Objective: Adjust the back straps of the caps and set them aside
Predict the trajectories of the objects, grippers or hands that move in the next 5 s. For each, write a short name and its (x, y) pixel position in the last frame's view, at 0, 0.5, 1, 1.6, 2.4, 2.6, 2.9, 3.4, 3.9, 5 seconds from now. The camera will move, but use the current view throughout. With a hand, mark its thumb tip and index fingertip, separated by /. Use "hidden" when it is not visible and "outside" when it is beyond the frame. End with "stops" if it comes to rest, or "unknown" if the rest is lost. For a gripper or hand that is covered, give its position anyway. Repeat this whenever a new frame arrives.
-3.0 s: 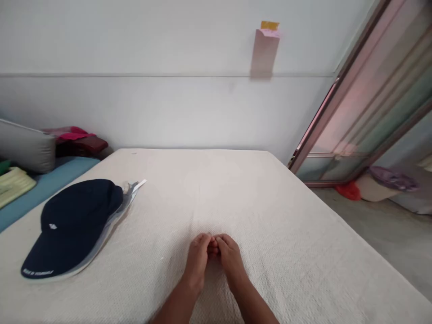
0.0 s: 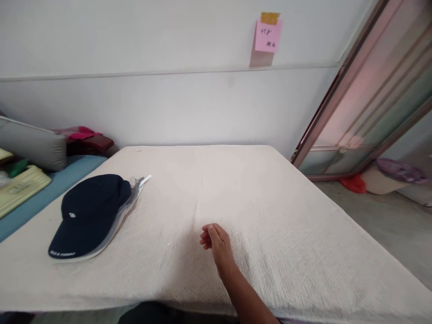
right hand: (210, 226)/(203, 233) (206, 228)/(200, 233) (207, 226)/(202, 232) (219, 218)/(212, 223) (196, 224)/(190, 234) (196, 219)/(191, 230) (203, 214)/(196, 226) (254, 208)/(224, 231) (269, 216)/(231, 239) (257, 214)/(227, 238)

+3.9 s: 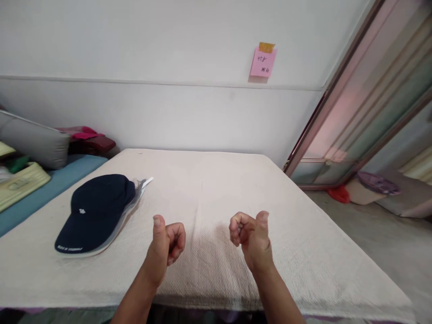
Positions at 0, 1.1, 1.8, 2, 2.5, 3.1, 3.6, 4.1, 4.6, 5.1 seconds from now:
navy baseball cap: (96, 212) (96, 212) (96, 212) (96, 212) (96, 212) (94, 210) (94, 204) (94, 204) (100, 190) (199, 210)
left hand: (159, 216)/(180, 248) (158, 214)/(177, 245) (173, 223)/(173, 238) (166, 227)/(168, 227) (121, 232)/(121, 230) (105, 232)/(107, 234) (96, 229)/(103, 227) (76, 235)/(76, 241) (107, 217)/(109, 222) (189, 247)/(193, 251)
right hand: (266, 211)/(234, 231) (256, 211)/(230, 231) (212, 220)/(210, 231) (207, 230)/(202, 232) (188, 237)/(186, 242) (182, 242)/(183, 247) (183, 244)/(183, 248) (181, 243)/(182, 248) (179, 240)/(180, 245) (225, 203)/(213, 200)

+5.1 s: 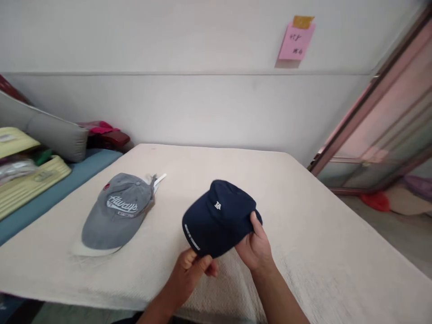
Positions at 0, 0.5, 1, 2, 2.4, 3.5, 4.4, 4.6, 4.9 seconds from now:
navy baseball cap: (221, 217) (236, 263) (218, 285) (227, 298) (227, 296) (229, 299) (228, 306) stops
left hand: (210, 259)/(214, 264) (193, 225)/(204, 229) unknown
right hand: (252, 210)/(237, 205) (264, 260)/(252, 247) (258, 283)/(233, 268) (239, 235)/(236, 241) (239, 237)/(238, 248) (235, 250)/(234, 257) (235, 259)/(240, 265) (234, 257)/(239, 264) (235, 256)/(232, 260)

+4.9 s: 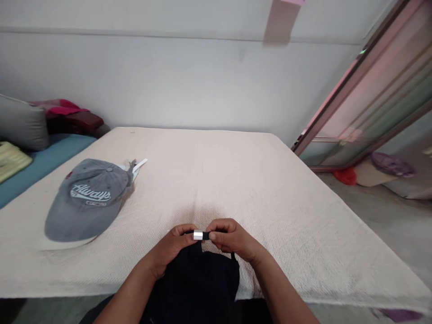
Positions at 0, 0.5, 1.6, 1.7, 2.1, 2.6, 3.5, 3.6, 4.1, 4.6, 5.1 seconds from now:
left hand: (199, 236)/(198, 230) (199, 237)/(199, 232) (200, 236)/(202, 238) (200, 235)/(203, 237) (201, 238)/(206, 235) (195, 230)/(199, 232) (198, 242)/(199, 239) (198, 242)/(200, 239) (201, 252)/(204, 242) (199, 236)/(201, 236) (203, 245)/(205, 244)
right hand: (210, 236)/(209, 239) (209, 238)/(214, 241) (210, 235)/(206, 232) (210, 234)/(205, 229) (211, 237)/(204, 233) (217, 226)/(213, 239) (211, 234)/(216, 243) (211, 235)/(217, 242) (204, 243)/(214, 246) (212, 239)/(214, 245) (208, 240)/(215, 245)

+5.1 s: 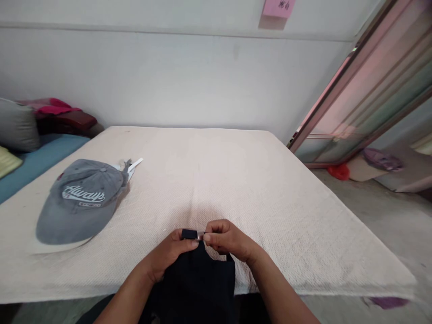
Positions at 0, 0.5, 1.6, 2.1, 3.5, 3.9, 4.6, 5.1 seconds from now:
navy baseball cap: (194, 286) (196, 287) (198, 285) (199, 289) (197, 293) (200, 273) (195, 248) (205, 243)
left hand: (199, 243)/(201, 242) (200, 246)/(201, 246) (196, 245)/(196, 239) (198, 245)/(197, 239) (201, 243)/(202, 243) (187, 222)/(194, 228) (168, 210)/(178, 204) (177, 224)/(186, 219)
right hand: (204, 238)/(211, 243) (200, 242)/(211, 247) (204, 235)/(211, 240) (209, 241)/(214, 244) (201, 240)/(204, 240) (209, 225)/(212, 230) (222, 211)/(216, 211) (233, 198)/(227, 196)

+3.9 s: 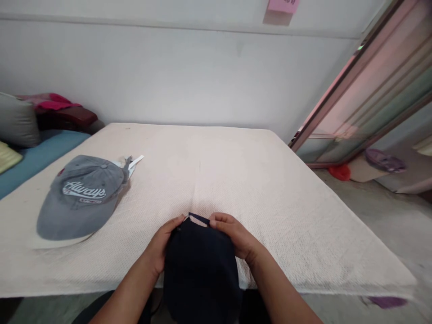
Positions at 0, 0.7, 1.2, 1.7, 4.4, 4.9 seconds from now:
navy baseball cap: (201, 270) (195, 246) (205, 241) (166, 219) (285, 169) (285, 169)
left hand: (189, 220)/(195, 226) (169, 207)/(179, 202) (179, 222)/(188, 216) (136, 197)/(140, 186) (57, 246)/(49, 247) (47, 241)/(44, 244)
right hand: (211, 223)/(214, 228) (224, 209)/(218, 210) (235, 196)/(229, 194) (211, 226)/(201, 235) (286, 198)/(290, 189) unknown

